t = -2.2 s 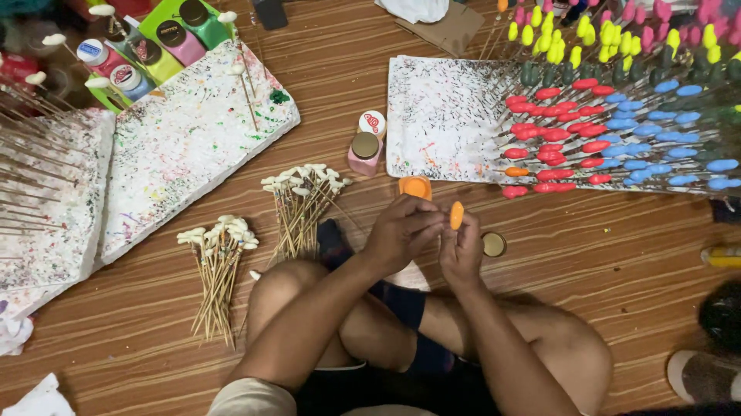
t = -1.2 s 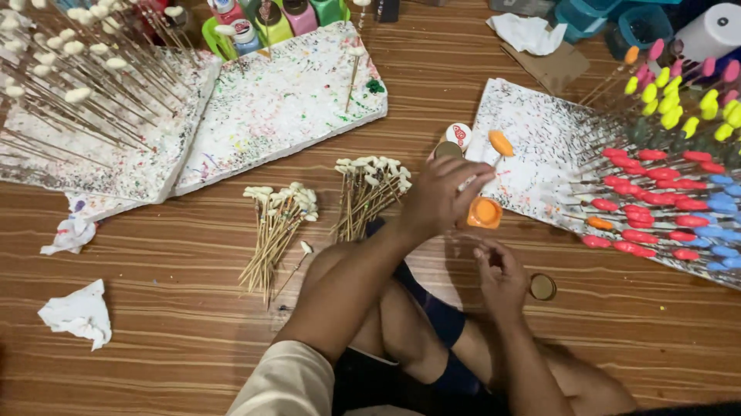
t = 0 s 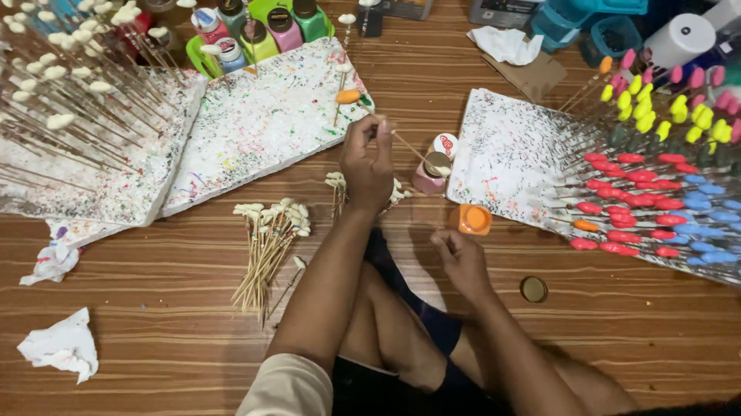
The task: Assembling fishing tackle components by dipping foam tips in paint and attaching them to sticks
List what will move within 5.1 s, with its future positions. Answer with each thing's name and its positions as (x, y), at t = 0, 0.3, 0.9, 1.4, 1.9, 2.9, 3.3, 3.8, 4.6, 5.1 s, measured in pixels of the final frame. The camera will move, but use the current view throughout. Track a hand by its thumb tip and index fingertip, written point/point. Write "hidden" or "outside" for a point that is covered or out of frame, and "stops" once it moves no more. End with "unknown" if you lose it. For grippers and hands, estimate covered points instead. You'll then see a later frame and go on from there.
stick with orange foam tip: (391, 132) (410, 152) (494, 171) (499, 181) (529, 237) (531, 246) (501, 190) (499, 191) (524, 242) (530, 244)
stick with white foam tip: (443, 210) (547, 232) (540, 253) (554, 255) (665, 298) (664, 299) (570, 259) (536, 245) (643, 278) (646, 278)
left hand: (382, 123)/(384, 120) (393, 133)/(397, 130) (481, 185)/(493, 180) (479, 189)/(492, 187) (512, 239)/(520, 248) (512, 248)/(528, 254) (489, 199)/(504, 203) (488, 200)/(504, 200) (508, 243)/(520, 253) (517, 246)/(536, 254)
right hand: (436, 243)/(433, 241) (504, 248)/(500, 250) (507, 237)/(500, 237) (511, 235)/(509, 235) (608, 279)/(597, 266) (593, 267)/(587, 259) (525, 231)/(520, 226) (497, 233)/(492, 226) (609, 269)/(597, 257) (599, 268)/(590, 257)

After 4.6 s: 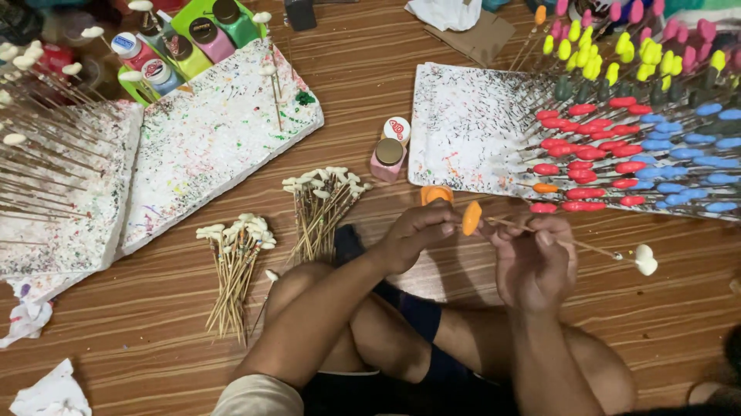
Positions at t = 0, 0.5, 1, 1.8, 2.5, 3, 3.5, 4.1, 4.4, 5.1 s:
stick with orange foam tip: (465, 221) (468, 222) (454, 198) (417, 153) (420, 152) (427, 155) (425, 147) (430, 154) (433, 152) (499, 45)
stick with white foam tip: (567, 240) (568, 240) (584, 269) (482, 198) (471, 205) (473, 205) (476, 210) (462, 199) stops
left hand: (450, 225)/(464, 232) (456, 227)/(476, 231) (441, 209)/(453, 203) (408, 171)/(413, 160) (410, 172)/(415, 162) (424, 176)/(425, 166) (423, 174)/(425, 161) (430, 178)/(427, 165) (432, 176)/(430, 163) (499, 45)/(500, 38)
right hand: (548, 233)/(538, 222) (539, 234)/(531, 223) (517, 225)/(511, 221) (473, 221)/(480, 227) (467, 227)/(472, 232) (469, 226)/(474, 228) (490, 230)/(495, 235) (485, 212)/(493, 216) (479, 203)/(486, 204) (461, 140)/(481, 124)

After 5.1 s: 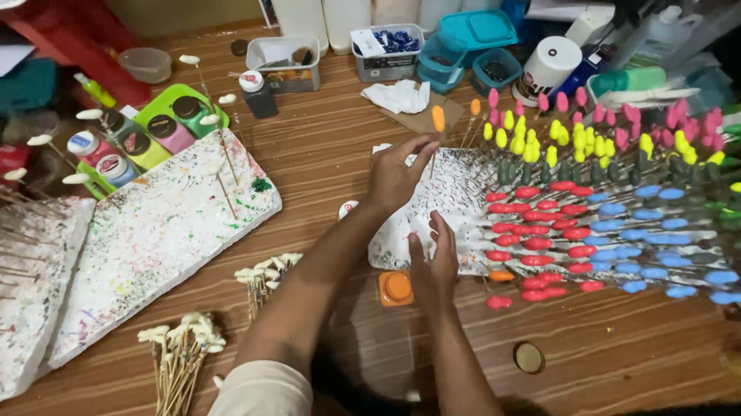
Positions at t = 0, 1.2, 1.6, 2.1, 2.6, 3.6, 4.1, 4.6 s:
stick with orange foam tip: (435, 146) (458, 117) stops
left hand: (435, 146)/(435, 139) (452, 117)/(454, 111) (450, 114)/(454, 108) (449, 113)/(452, 107) (450, 116)/(452, 110) (451, 118)/(453, 113) (387, 184)/(386, 170) (344, 293)/(341, 268)
right hand: (413, 234)/(433, 213) (427, 236)/(440, 228) (429, 237)/(443, 228) (429, 237)/(442, 229) (428, 237)/(443, 229) (428, 236)/(441, 227) (428, 247)/(436, 233) (447, 304)/(447, 287)

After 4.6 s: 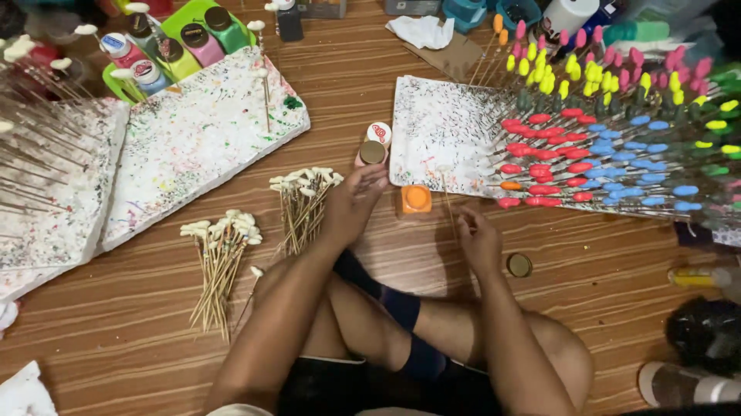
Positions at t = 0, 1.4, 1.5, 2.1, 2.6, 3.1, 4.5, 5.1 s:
stick with white foam tip: (449, 206) (502, 225) (511, 227) (504, 221) (459, 192) (448, 199) stops
left hand: (385, 185)/(383, 166) (417, 210)/(430, 190) (419, 222)/(433, 198) (411, 205)/(419, 179) (373, 182)/(375, 166) (329, 177)/(329, 167) (333, 201)/(322, 192) (403, 215)/(401, 203)
right hand: (460, 223)/(462, 209) (468, 219)/(466, 215) (476, 218)/(477, 213) (472, 215)/(475, 212) (450, 202)/(448, 200) (447, 213)/(449, 220) (436, 211)/(435, 200) (427, 215)/(428, 202)

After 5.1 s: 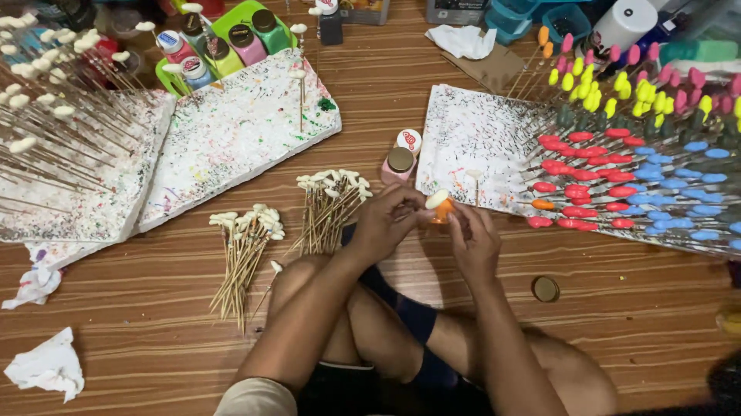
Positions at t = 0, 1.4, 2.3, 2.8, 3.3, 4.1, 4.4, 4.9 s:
stick with oval foam tip: (435, 203) (459, 233) (480, 226) (474, 228) (475, 229) (483, 253) (462, 244) (457, 238)
left hand: (426, 214)/(425, 201) (426, 182)/(431, 182) (457, 252)/(457, 247) (452, 244)/(449, 242) (450, 250)/(449, 249) (457, 226)/(457, 226) (454, 231)/(455, 228) (449, 233)/(454, 234)
right hand: (450, 216)/(453, 204) (446, 222)/(447, 208) (471, 220)/(467, 218) (462, 225)/(459, 228) (462, 225)/(458, 226) (472, 254)/(467, 251) (464, 242)/(471, 222) (454, 241)/(451, 224)

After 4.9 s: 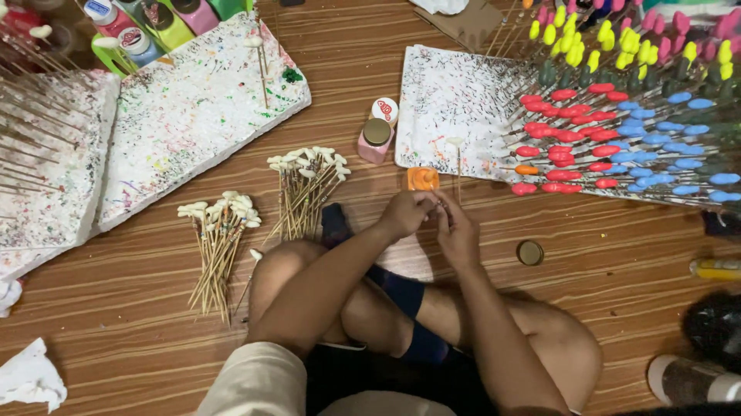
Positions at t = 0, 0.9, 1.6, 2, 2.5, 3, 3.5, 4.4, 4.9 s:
left hand: (435, 204)/(440, 205) (416, 202)/(412, 171) stops

